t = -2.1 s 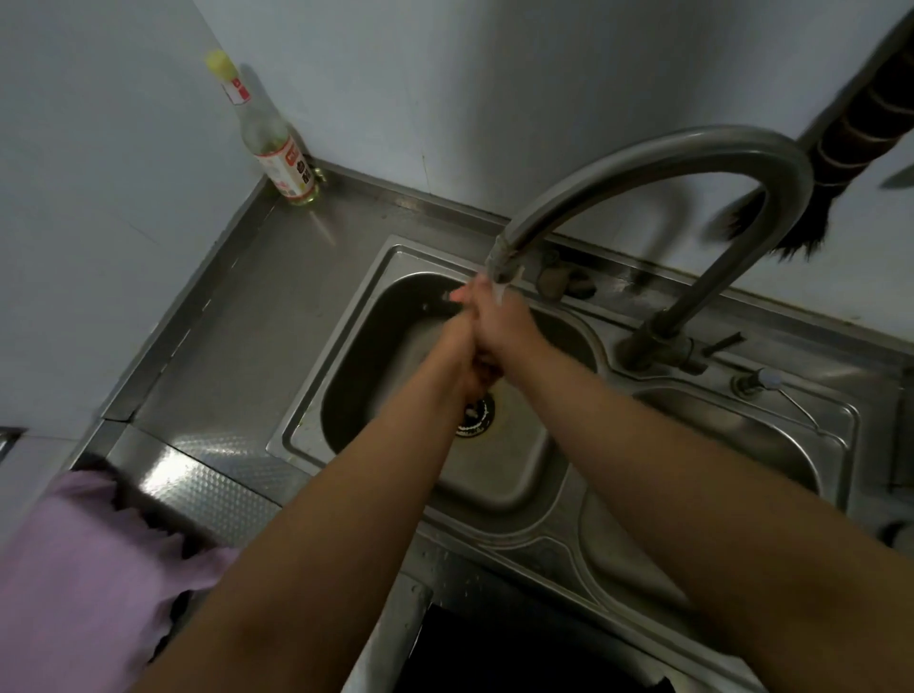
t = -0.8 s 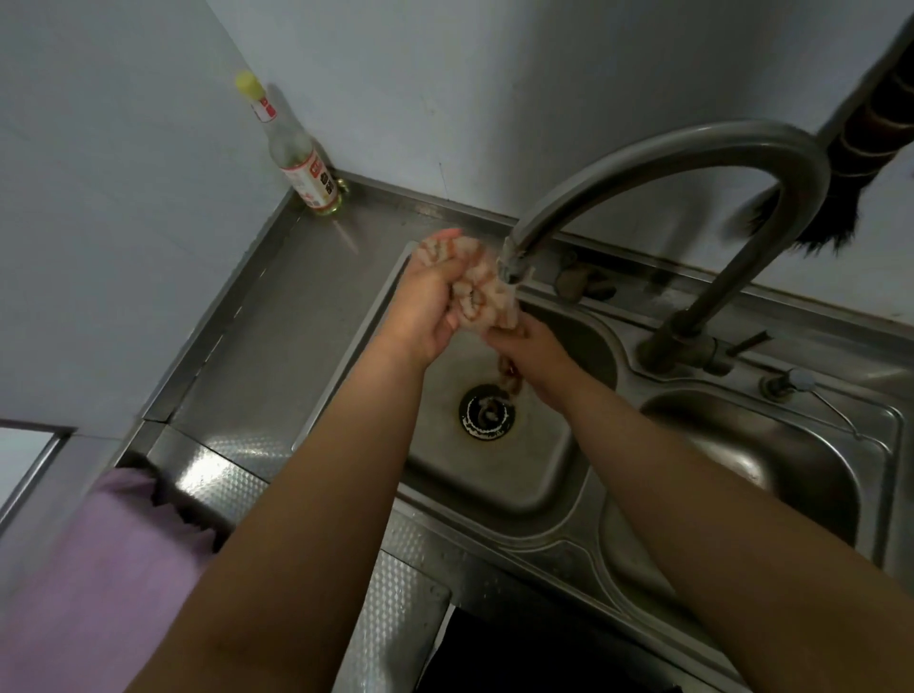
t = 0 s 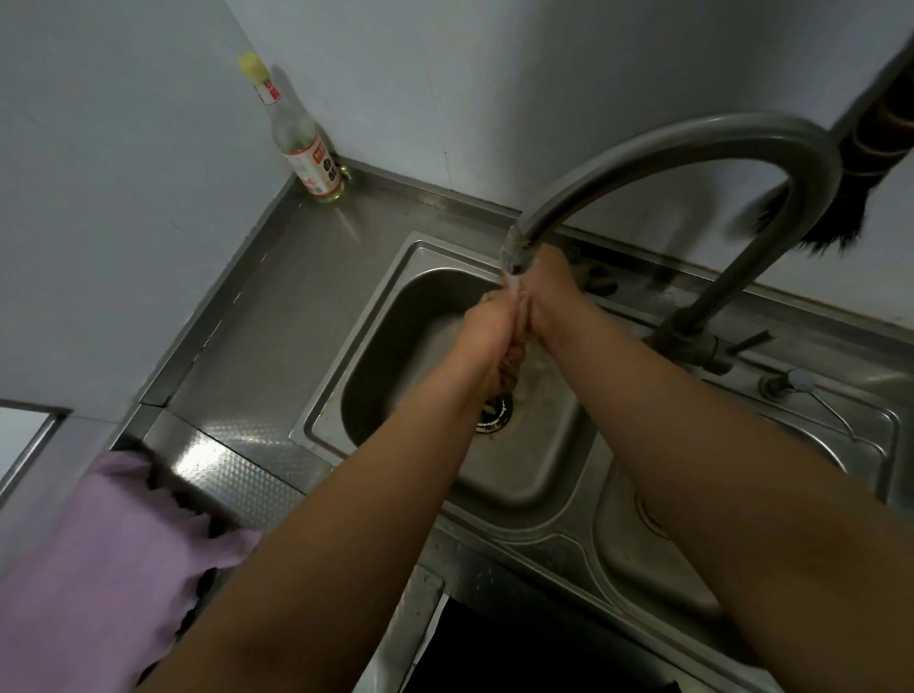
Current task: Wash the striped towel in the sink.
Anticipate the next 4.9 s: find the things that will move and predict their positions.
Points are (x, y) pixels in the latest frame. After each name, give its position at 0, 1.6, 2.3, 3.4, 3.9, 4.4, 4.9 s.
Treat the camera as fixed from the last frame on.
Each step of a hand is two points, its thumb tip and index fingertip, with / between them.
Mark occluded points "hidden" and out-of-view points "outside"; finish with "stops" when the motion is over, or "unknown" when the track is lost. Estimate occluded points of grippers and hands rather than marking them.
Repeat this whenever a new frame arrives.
cream towel with orange stripes: (510, 350) (500, 383) (493, 375) (499, 320) (510, 367) (499, 340) (519, 324)
left hand: (516, 292)/(523, 320) (487, 299)/(500, 311) (482, 279)/(494, 289) (482, 334)/(490, 345) (487, 297)/(504, 308) (495, 300)/(509, 330) (487, 285)/(506, 308)
right hand: (514, 258)/(509, 263) (487, 258)/(476, 279) (469, 259)/(461, 266) (530, 263)/(535, 256) (488, 265)/(472, 285) (529, 253)/(522, 265) (487, 350)/(483, 326)

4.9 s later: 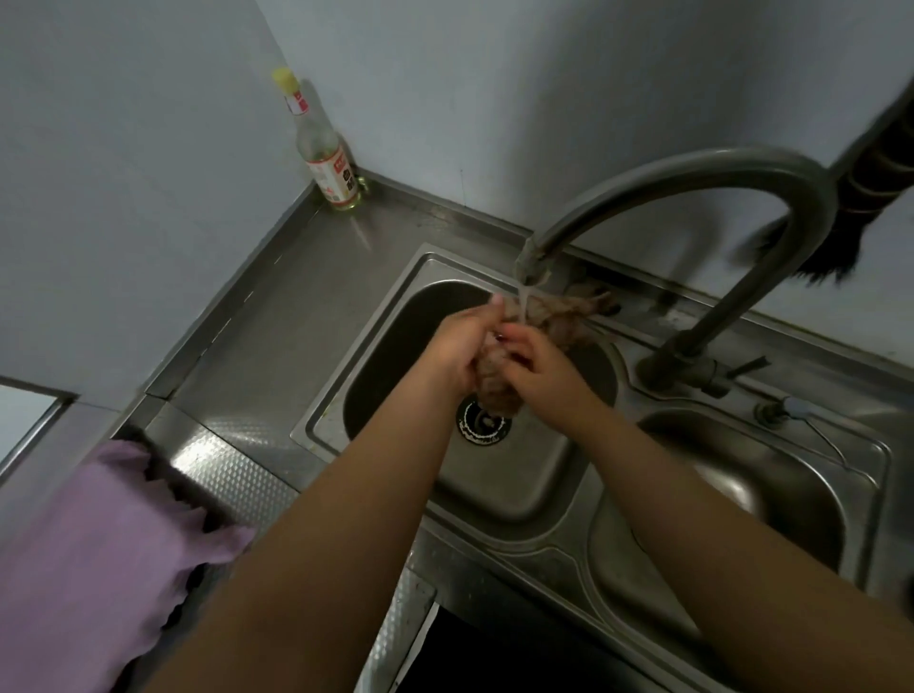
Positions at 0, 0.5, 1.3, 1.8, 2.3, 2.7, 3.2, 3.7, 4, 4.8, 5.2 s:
cream towel with orange stripes: (526, 336) (492, 323) (509, 376) (503, 331) (497, 346) (493, 317) (522, 373) (528, 325) (532, 318) (532, 340) (559, 356)
left hand: (497, 296)/(513, 320) (474, 283)/(498, 293) (508, 304)/(522, 330) (488, 303)/(502, 299) (493, 287)/(491, 291) (475, 315)/(493, 318) (515, 310)/(531, 336) (480, 353)/(479, 349) (457, 357)/(464, 377) (558, 334)/(566, 335) (572, 367)/(576, 385)
right hand: (494, 359)/(491, 336) (516, 328)/(505, 301) (532, 257)/(518, 272) (536, 291)/(524, 302) (501, 352)/(511, 354) (527, 279)/(533, 255) (512, 272)/(504, 294) (576, 236)/(595, 283) (602, 231)/(568, 264) (720, 380)/(742, 360) (540, 417)/(569, 329)

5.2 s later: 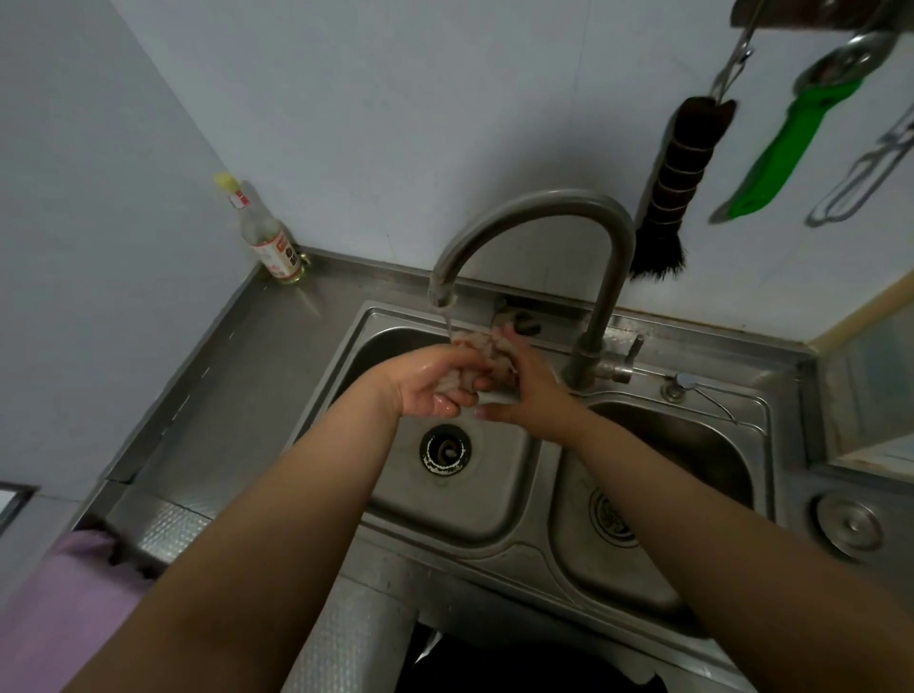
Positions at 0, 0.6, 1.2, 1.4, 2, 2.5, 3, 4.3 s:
cream towel with orange stripes: (478, 360) (452, 377) (448, 405) (449, 401) (451, 388) (453, 377) hidden (450, 398)
left hand: (488, 365)/(493, 378) (446, 332)/(489, 366) (477, 415)/(478, 410) (468, 421)/(468, 428) (469, 374)/(472, 345) (496, 436)/(464, 434) (492, 427)/(487, 431) (453, 415)/(453, 380)
right hand: (474, 414)/(486, 340) (460, 379)/(466, 352) (455, 375)/(419, 328) (469, 383)/(457, 363) (449, 418)/(465, 403) (461, 406)/(428, 368) (465, 389)/(467, 375) (430, 431)/(446, 415)

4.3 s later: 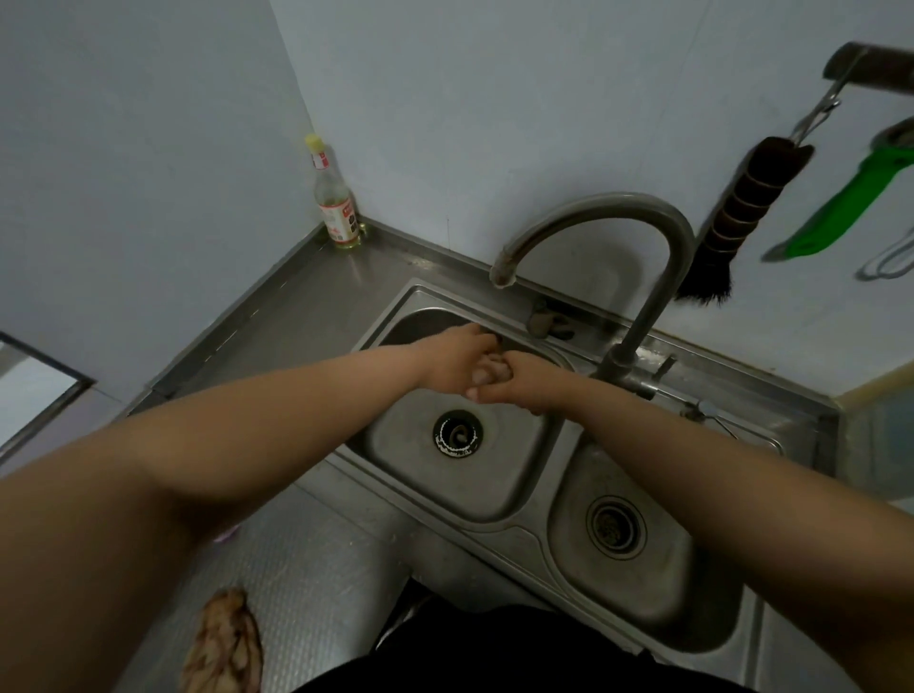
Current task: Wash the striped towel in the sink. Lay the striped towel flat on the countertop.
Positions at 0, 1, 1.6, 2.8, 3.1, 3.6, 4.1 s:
cream towel with orange stripes: (490, 370) (358, 447) (52, 493) outside outside outside outside
left hand: (489, 387)/(493, 356) (315, 380)/(340, 393) outside/(6, 435) outside outside outside outside
right hand: (468, 394)/(484, 384) (334, 375)/(339, 387) (62, 523)/(85, 432) (51, 565)/(83, 541) outside/(26, 539) outside outside

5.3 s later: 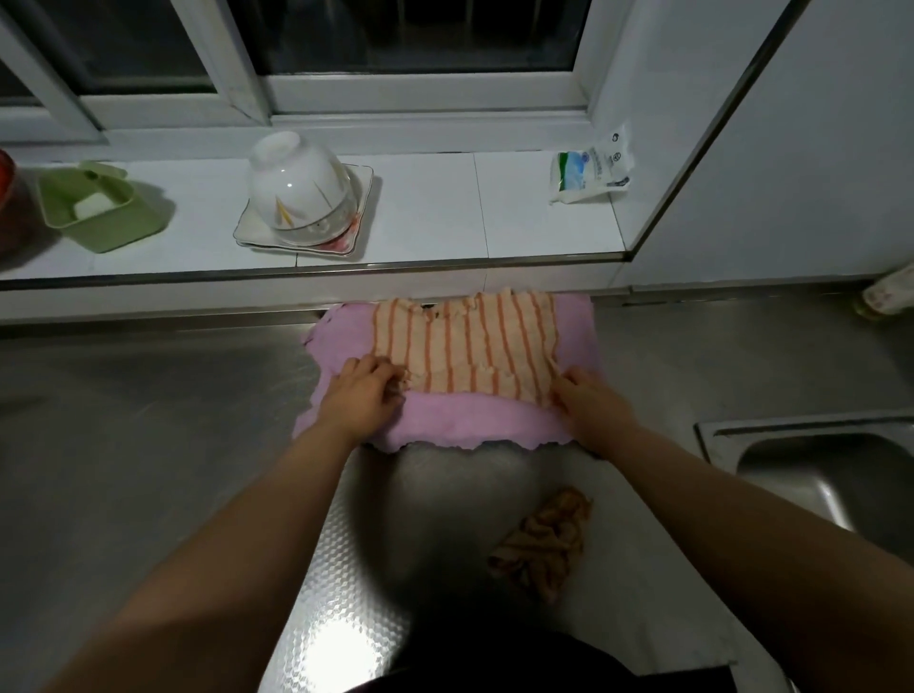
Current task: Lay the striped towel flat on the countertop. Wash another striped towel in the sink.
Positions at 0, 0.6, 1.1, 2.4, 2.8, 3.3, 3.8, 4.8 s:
cream towel with orange stripes: (464, 344) (466, 352) (463, 357) (465, 381) (469, 383) (449, 368) (459, 339) (459, 339)
tan towel with orange stripes: (544, 544) (544, 544) (544, 544) (544, 544) (544, 544) (545, 551) (741, 533) outside
left hand: (399, 394)/(398, 371) (392, 393)/(383, 386) (410, 417)/(410, 400) (468, 349)/(466, 329) (463, 335)/(453, 343) (521, 380)/(521, 375) (744, 496)/(750, 498) outside
right hand: (553, 407)/(551, 385) (558, 409)/(559, 400) (495, 398)/(493, 380) (505, 391)/(502, 365) (520, 421)/(518, 419) (567, 525)/(576, 514) (795, 490)/(785, 484) outside

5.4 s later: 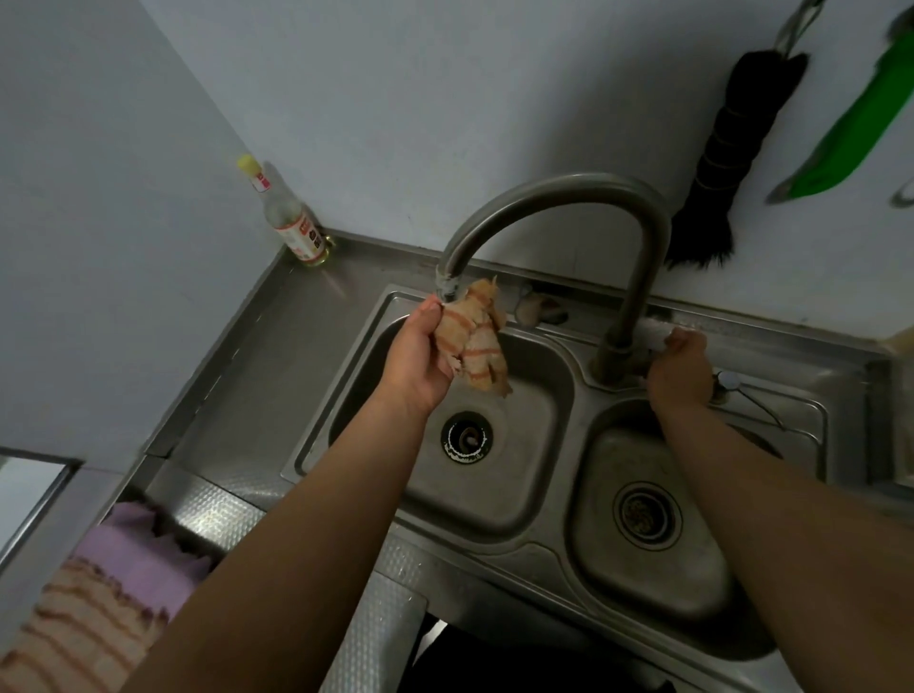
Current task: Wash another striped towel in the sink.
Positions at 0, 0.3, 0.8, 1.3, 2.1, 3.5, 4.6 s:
tan towel with orange stripes: (476, 337) (480, 336) (469, 352) (463, 361) (476, 393) (471, 388) (433, 355)
left hand: (438, 309)/(462, 303) (437, 312)/(458, 302) (453, 347)/(449, 322) (425, 311)/(468, 324) (449, 307)/(469, 316) (462, 312)/(479, 325) (436, 314)/(434, 335)
right hand: (680, 334)/(677, 342) (675, 330)/(680, 342) (472, 312)/(472, 336) (436, 313)/(428, 324) (450, 293)/(455, 318) (461, 296)/(462, 321) (450, 310)/(451, 331)

